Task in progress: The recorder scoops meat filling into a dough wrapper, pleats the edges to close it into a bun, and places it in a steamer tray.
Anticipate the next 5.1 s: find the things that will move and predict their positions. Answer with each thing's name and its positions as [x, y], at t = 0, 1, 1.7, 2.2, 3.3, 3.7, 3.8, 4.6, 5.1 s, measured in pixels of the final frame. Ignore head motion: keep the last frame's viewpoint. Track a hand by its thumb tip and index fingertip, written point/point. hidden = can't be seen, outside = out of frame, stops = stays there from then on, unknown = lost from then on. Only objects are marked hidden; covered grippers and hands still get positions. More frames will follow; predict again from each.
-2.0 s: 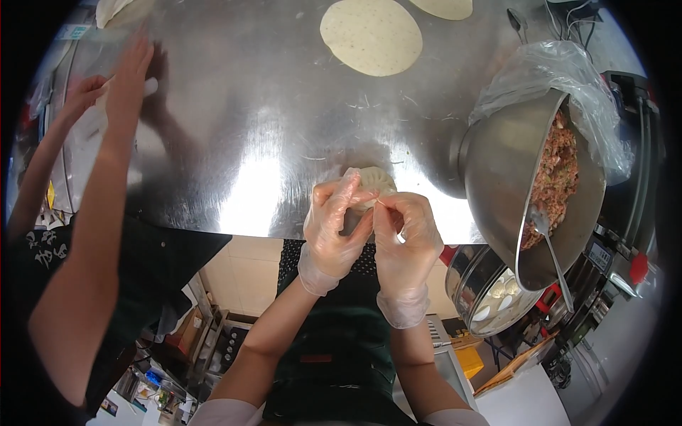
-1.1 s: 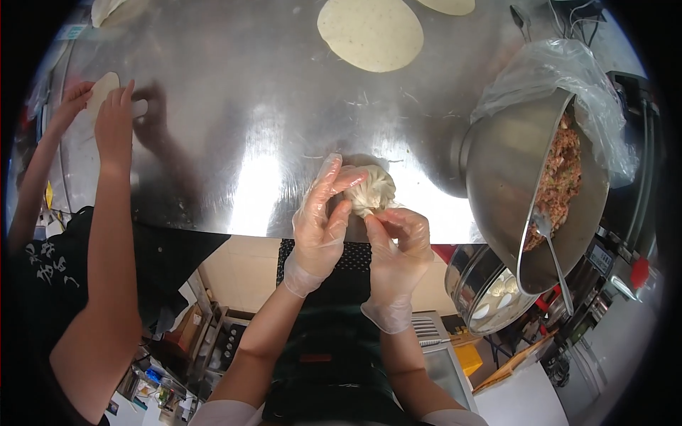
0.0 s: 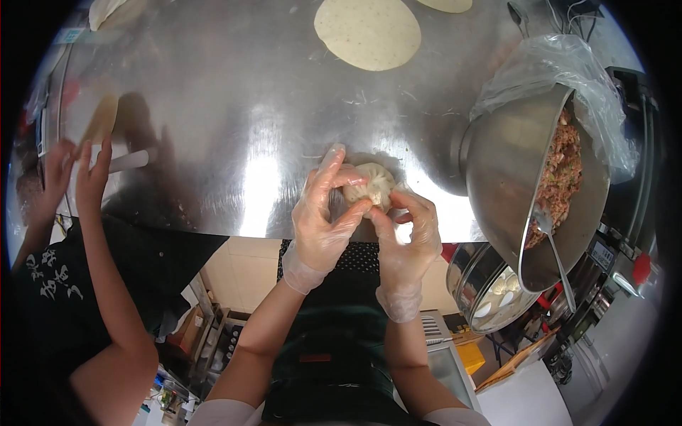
pleated bun: [369, 186] [368, 201] [371, 206] [373, 197] [369, 198] [428, 259] [437, 268] [470, 306] [472, 303]
left hand: [370, 204]/[342, 149] [342, 250]/[341, 158] [331, 255]/[338, 162] [360, 199]/[336, 151] [301, 230]/[314, 171] [401, 274]/[425, 261] [426, 288]/[436, 281] [473, 288]/[461, 285] [437, 283]/[430, 274]
right hand: [372, 210]/[396, 193] [418, 245]/[404, 164] [427, 252]/[406, 165] [428, 254]/[413, 168] [355, 217]/[381, 169] [401, 306]/[437, 276] [417, 319]/[450, 296] [461, 307]/[471, 304] [477, 328]/[486, 328]

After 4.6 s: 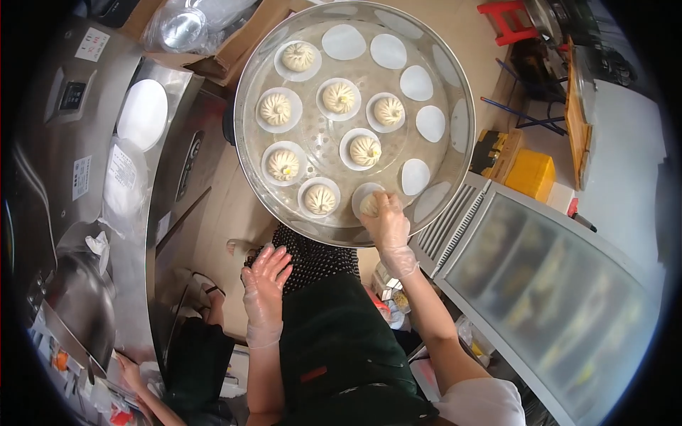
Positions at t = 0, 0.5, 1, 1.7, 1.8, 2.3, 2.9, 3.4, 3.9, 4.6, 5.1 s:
round dough wrapper: hidden hidden [62, 290] [62, 290] [65, 286] [61, 310] [86, 383] [102, 387] [103, 375] stops
metal serving spoon: [96, 320] [96, 320] [96, 320] [96, 320] [96, 320] [96, 320] [96, 320] [101, 295] [83, 290] [90, 291] [102, 297]
left hand: [240, 269]/[272, 248] [202, 313]/[226, 287] [180, 348]/[178, 327] [136, 353]/[134, 345] [138, 352]/[136, 344] [115, 338]/[114, 328] [89, 355]/[74, 340] [102, 370]/[88, 349] [106, 355]/[93, 332] [104, 351]/[93, 330] [100, 350]/[89, 333]
right hand: [364, 216]/[376, 197] [419, 210]/[438, 190] [200, 357]/[176, 337] [60, 250]/[55, 234] [61, 243]/[56, 229] [64, 274]/[60, 263] [51, 321]/[44, 314] [109, 295]/[106, 292] [96, 292]/[79, 279] [107, 300]/[90, 286] [109, 304]/[106, 293]

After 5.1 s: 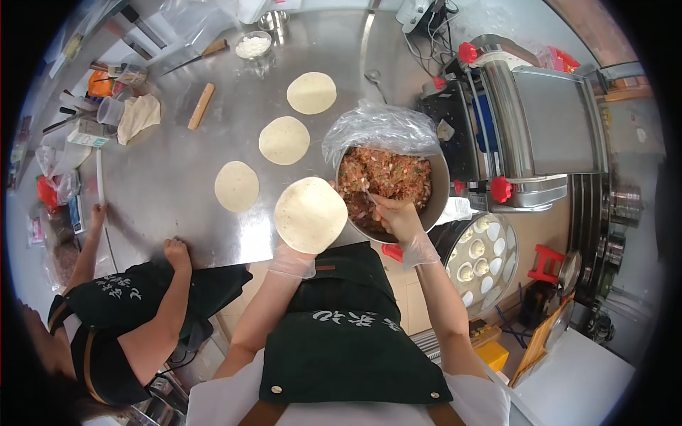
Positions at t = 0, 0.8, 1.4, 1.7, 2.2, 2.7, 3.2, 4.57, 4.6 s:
round dough wrapper: [310, 215] [354, 190] [357, 188] [357, 189] [358, 188] [364, 195] [365, 194] stops
metal serving spoon: [371, 197] [383, 193] [374, 200] [394, 187] [394, 192] [395, 189] [386, 197] [399, 207] [396, 210]
left hand: [288, 195]/[316, 181] [340, 165]/[367, 157] [340, 166]/[361, 157] [344, 164]/[366, 154] [345, 163]/[370, 156] [349, 164]/[374, 156] [349, 168]/[372, 160] [361, 164]/[386, 162] [362, 163]/[384, 163]
right hand: [377, 208]/[369, 199] [400, 240]/[396, 205] [394, 244]/[388, 211] [402, 238]/[399, 204] [401, 239]/[400, 210] [400, 239]/[400, 207] [391, 244]/[392, 213] [408, 247]/[409, 219] [410, 250]/[408, 224]

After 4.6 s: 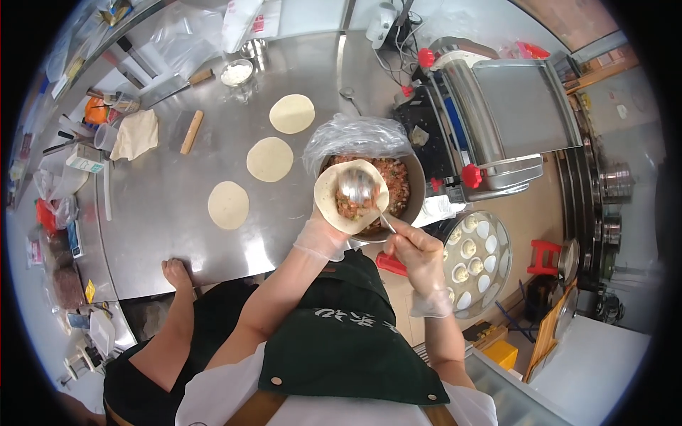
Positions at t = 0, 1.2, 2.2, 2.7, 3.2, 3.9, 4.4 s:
round dough wrapper: [351, 196] [338, 193] [264, 195] [321, 184] [320, 184] [321, 178] [317, 188]
metal serving spoon: [374, 207] [376, 195] [348, 196] [343, 195] [367, 184] [345, 206] [390, 206]
left hand: [340, 169]/[360, 167] [336, 172]/[353, 165] [238, 179]/[265, 162] [303, 160]/[327, 152] [325, 170]/[336, 157] [299, 162]/[315, 150] [294, 167]/[321, 156]
right hand: [393, 244]/[388, 220] [401, 242]/[394, 213] [361, 210]/[355, 201] [372, 237]/[362, 210] [384, 221]/[378, 195] [369, 243]/[360, 215] [408, 217]/[402, 207]

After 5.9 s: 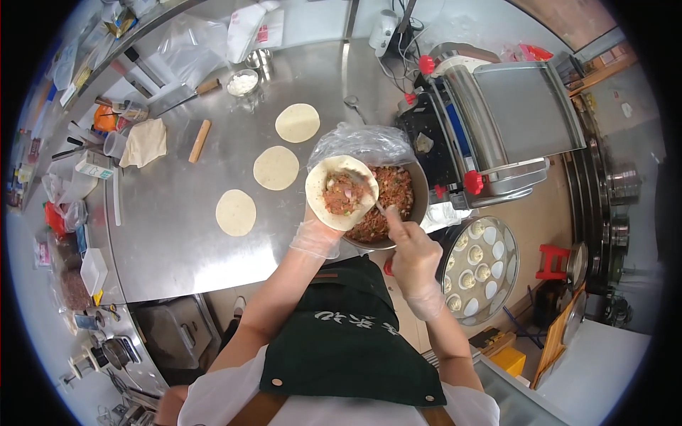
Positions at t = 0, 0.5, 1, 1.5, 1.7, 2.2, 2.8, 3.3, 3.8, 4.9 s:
round dough wrapper: [341, 193] [327, 196] [324, 205] [326, 212] [326, 218] [323, 226] [329, 225] [331, 228] stops
metal serving spoon: [376, 203] [392, 195] [385, 215] [402, 223] stops
left hand: [330, 170]/[351, 164] [309, 170]/[334, 169] [300, 180]/[336, 166] [292, 195]/[328, 170] [291, 200]/[323, 174] [289, 211]/[315, 183] [258, 211]/[332, 191] [348, 245]/[341, 207] [354, 253]/[350, 207] [351, 230]/[357, 213]
right hand: [401, 241]/[391, 210] [413, 237]/[403, 213] [377, 238]/[385, 223] [358, 238]/[361, 231] [360, 238]/[365, 233] [359, 242]/[369, 231] [364, 241]/[367, 229] [369, 244]/[368, 226] [371, 245]/[368, 223] [365, 247]/[361, 235]

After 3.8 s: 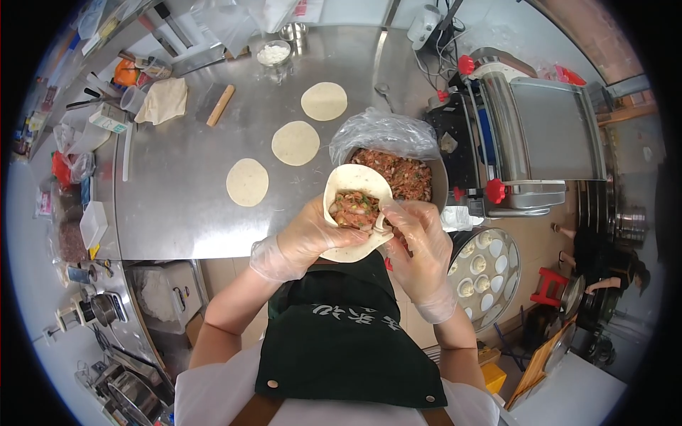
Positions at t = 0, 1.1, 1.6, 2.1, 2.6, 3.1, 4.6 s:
round dough wrapper: [355, 212] [350, 215] [352, 215] [353, 212] [335, 211] [339, 210] [345, 212]
left hand: [369, 241]/[371, 192] [370, 217]/[377, 200] [369, 212]/[379, 192] [358, 226]/[367, 177] [345, 204]/[349, 180] [356, 210]/[363, 186] [349, 207]/[358, 186]
right hand: [387, 236]/[389, 212] [380, 237]/[379, 223] [376, 232]/[376, 214] [376, 229]/[384, 215] [359, 232]/[366, 223] [362, 232]/[367, 219] [357, 230]/[366, 211]

